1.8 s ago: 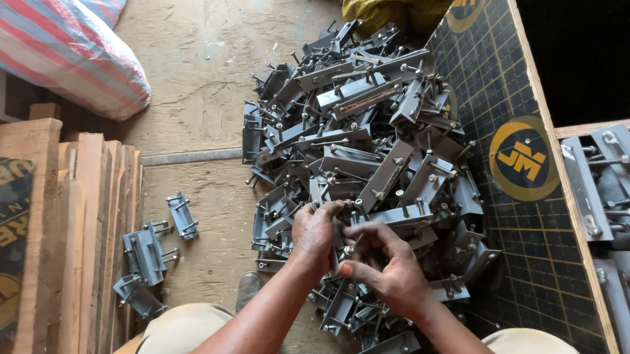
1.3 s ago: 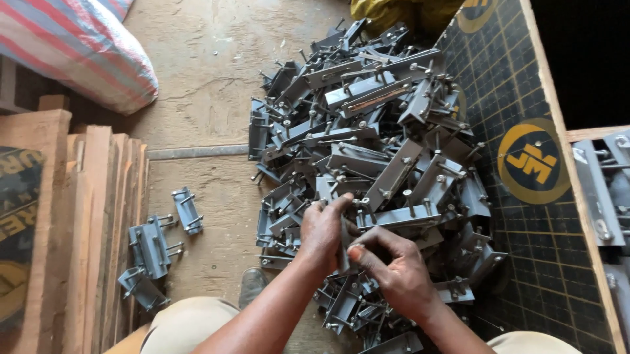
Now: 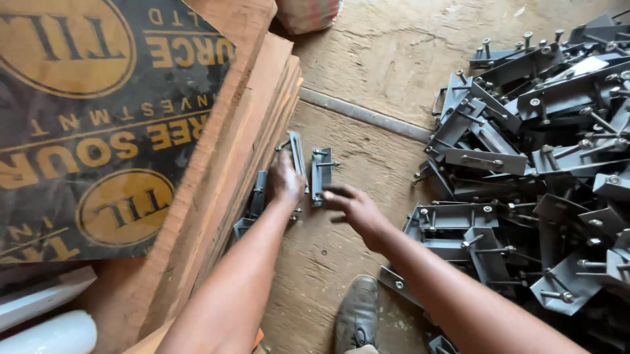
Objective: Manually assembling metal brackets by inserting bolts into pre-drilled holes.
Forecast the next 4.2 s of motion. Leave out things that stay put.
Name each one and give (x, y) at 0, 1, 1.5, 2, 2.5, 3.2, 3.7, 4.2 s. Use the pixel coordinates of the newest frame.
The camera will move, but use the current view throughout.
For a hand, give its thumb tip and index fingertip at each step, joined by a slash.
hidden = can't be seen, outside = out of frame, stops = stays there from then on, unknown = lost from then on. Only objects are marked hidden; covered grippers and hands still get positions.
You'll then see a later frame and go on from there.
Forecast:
grey metal bracket with bolts: (297, 162) (302, 174) stops
left hand: (300, 170)/(304, 160) outside outside outside outside/(629, 338) outside outside outside
right hand: (322, 195)/(322, 186) outside outside unknown

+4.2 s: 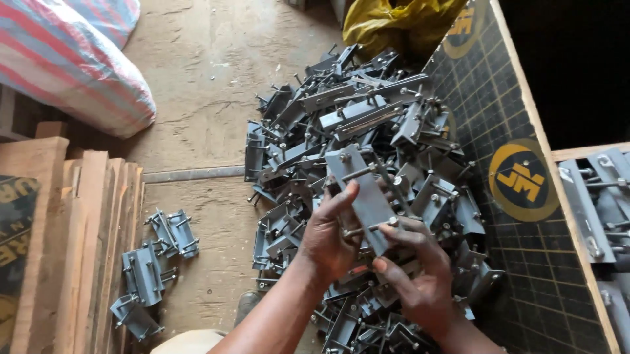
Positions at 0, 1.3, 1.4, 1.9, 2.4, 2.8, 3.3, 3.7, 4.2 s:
grey metal bracket with bolts: (362, 200) (377, 217) (378, 218) (376, 218) (355, 213) (356, 213) (353, 213) (352, 214) (356, 208)
left hand: (355, 187)/(367, 170) (403, 198)/(401, 216) (402, 200)/(399, 219) (402, 196)/(401, 213) (359, 180)/(359, 194) (357, 181)/(357, 195) (355, 181)/(354, 193) (357, 181)/(357, 194) (368, 195)/(367, 194)
right hand: (381, 259)/(385, 228) (406, 210)/(397, 218) (414, 204)/(401, 227) (405, 214)/(402, 222) (387, 234)/(389, 255) (385, 242)/(395, 261) (381, 244)/(378, 239) (381, 244)/(382, 245) (393, 225)/(391, 231)

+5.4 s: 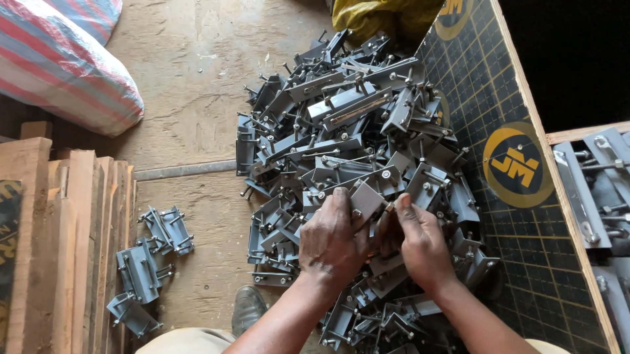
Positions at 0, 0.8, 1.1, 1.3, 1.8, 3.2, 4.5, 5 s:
grey metal bracket with bolts: (362, 206) (365, 204) (365, 204) (361, 199) (333, 213) (325, 211) (332, 207) (345, 212)
left hand: (366, 215)/(348, 209) (364, 213)/(350, 208) (360, 214)/(350, 209) (359, 204)/(351, 195) (334, 177)/(335, 184) (341, 197)/(323, 192) (349, 198)/(333, 191) (334, 175)/(344, 188)
right hand: (398, 199)/(390, 230) (396, 203)/(387, 214) (393, 205)/(385, 216) (407, 193)/(389, 227) (367, 231)/(363, 232) (355, 248)/(357, 242) (354, 242)/(349, 232) (357, 232)/(357, 207)

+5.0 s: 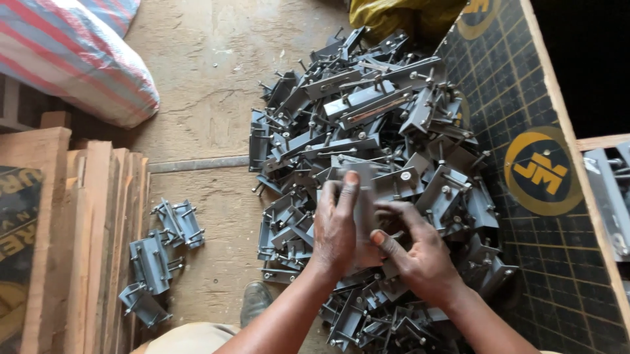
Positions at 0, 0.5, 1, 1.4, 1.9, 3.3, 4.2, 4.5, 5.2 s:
grey metal bracket with bolts: (361, 213) (342, 202) (196, 206) (152, 214) (167, 226) stops
grey metal bracket with long bolts: hidden hidden hidden hidden hidden outside (389, 271) (437, 280) (404, 261)
left hand: (351, 176)/(360, 189) (329, 181)/(331, 181) (188, 186)/(190, 185) (140, 177)/(150, 179) (121, 149)/(142, 153) (223, 160)/(247, 166) (342, 195)/(335, 209) (448, 289)/(410, 259) (439, 233)/(422, 230)
right hand: (373, 234)/(373, 208) (354, 217)/(358, 192) (238, 161)/(212, 182) (144, 223)/(157, 204) (180, 246)/(170, 233) outside (407, 268)/(403, 243) (453, 258)/(444, 255) (442, 263)/(435, 237)

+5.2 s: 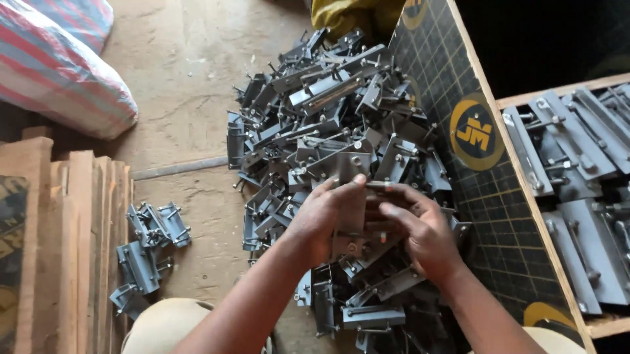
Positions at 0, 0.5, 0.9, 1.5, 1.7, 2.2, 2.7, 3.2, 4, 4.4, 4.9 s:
grey metal bracket with long bolts: (351, 206) (337, 192) (359, 209) (357, 220) (350, 217) (353, 220) (352, 218) (353, 221) (337, 205) stops
left hand: (369, 173)/(365, 181) (344, 168)/(363, 166) (364, 177)/(371, 175) (379, 187)/(371, 189) (368, 185)/(363, 189) (372, 189)/(368, 193) (371, 191)/(367, 193) (370, 192)/(368, 192) (346, 175)/(338, 174) (346, 172)/(334, 177) (348, 173)/(339, 175)
right hand: (382, 205)/(377, 187) (384, 188)/(378, 170) (365, 214)/(369, 174) (382, 192)/(375, 211) (377, 198)/(376, 189) (380, 189)/(372, 215) (366, 204)/(367, 204) (389, 195)/(382, 214) (368, 222)/(369, 217) (365, 225)/(367, 224) (369, 212)/(363, 233)

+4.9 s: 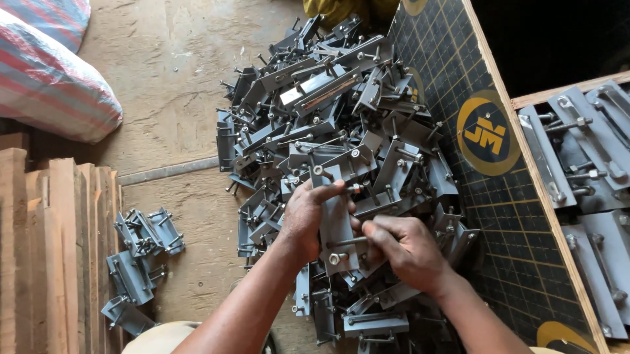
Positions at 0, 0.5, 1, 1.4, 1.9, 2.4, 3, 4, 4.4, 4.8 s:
grey metal bracket with long bolts: (333, 218) (333, 217) (332, 218) (333, 218) (336, 217) (355, 210) (347, 207) (348, 208) (317, 199) (315, 199)
left hand: (343, 183)/(334, 183) (343, 183)/(325, 187) (343, 182)/(335, 184) (346, 183)/(348, 191) (347, 194)/(341, 189) (351, 230)/(346, 195) (352, 210)/(342, 195) (359, 208)/(342, 198) (322, 192)/(320, 185) (320, 187)/(316, 183)
right hand: (367, 227)/(361, 248) (369, 230)/(367, 238) (366, 226)/(349, 232) (369, 230)/(368, 237) (384, 203)/(383, 207) (389, 202)/(379, 233) (367, 231)/(360, 225) (367, 228)/(370, 207) (348, 251)/(350, 226) (353, 255)/(349, 227)

